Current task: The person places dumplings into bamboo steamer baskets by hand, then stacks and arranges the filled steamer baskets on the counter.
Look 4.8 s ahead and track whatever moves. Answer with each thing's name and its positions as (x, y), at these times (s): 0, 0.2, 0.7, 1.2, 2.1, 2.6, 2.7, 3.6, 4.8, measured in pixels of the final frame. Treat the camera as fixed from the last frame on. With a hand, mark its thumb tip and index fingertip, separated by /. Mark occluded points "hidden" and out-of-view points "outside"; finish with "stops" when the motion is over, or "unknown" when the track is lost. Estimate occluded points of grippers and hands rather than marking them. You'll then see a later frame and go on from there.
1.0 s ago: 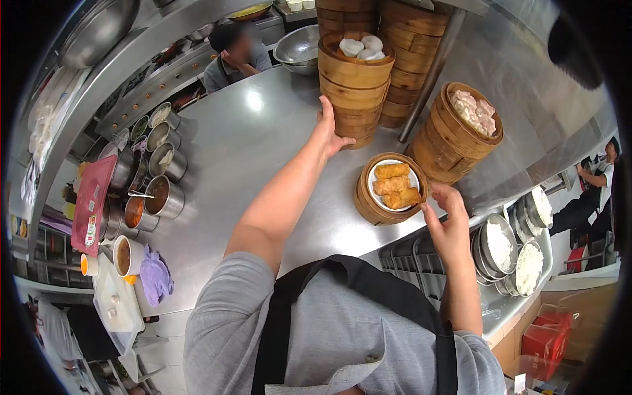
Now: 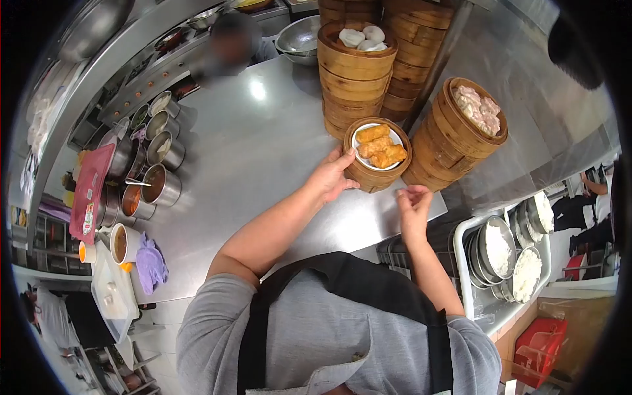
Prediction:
short bamboo steamer stack with fried rolls: (376, 155) (377, 154) (378, 153) (377, 153) (377, 153) (377, 151) (377, 148) (378, 140) (382, 130)
tall bamboo steamer stack with white dumplings: (354, 79) (354, 79) (354, 79) (354, 79) (354, 70) (346, 75) (342, 74) (334, 74) (332, 69)
left hand: (351, 144)/(355, 142) (355, 145)/(358, 143) (355, 145)/(357, 141) (356, 144)/(354, 140) (374, 103)/(315, 69) (356, 103)/(300, 64) (351, 103)/(298, 60) (334, 104)/(292, 57) (345, 100)/(290, 77)
right hand: (399, 190)/(414, 184) (459, 180)/(463, 178) (471, 175)/(461, 162) (469, 175)/(458, 157) (369, 185)/(408, 165) (374, 183)/(404, 168) (378, 177)/(400, 172) (355, 166)/(350, 163) (358, 156)/(354, 152)

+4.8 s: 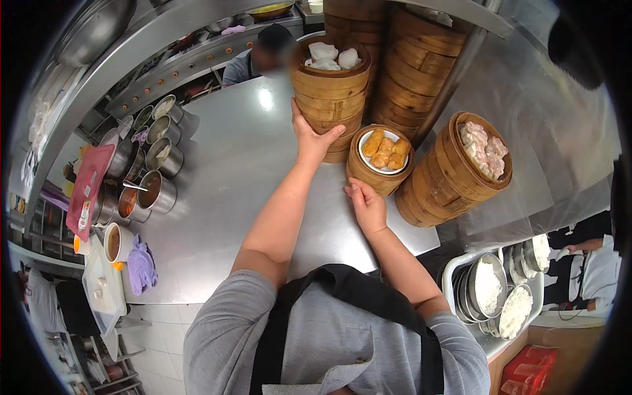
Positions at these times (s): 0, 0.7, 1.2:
tall bamboo steamer stack with white dumplings: (331, 95) (299, 111) (275, 141)
left hand: (345, 126)/(290, 97) (342, 133)/(290, 103) (270, 246)/(274, 230)
right hand: (353, 184)/(350, 179) (356, 184)/(352, 176) (322, 235)/(320, 230)

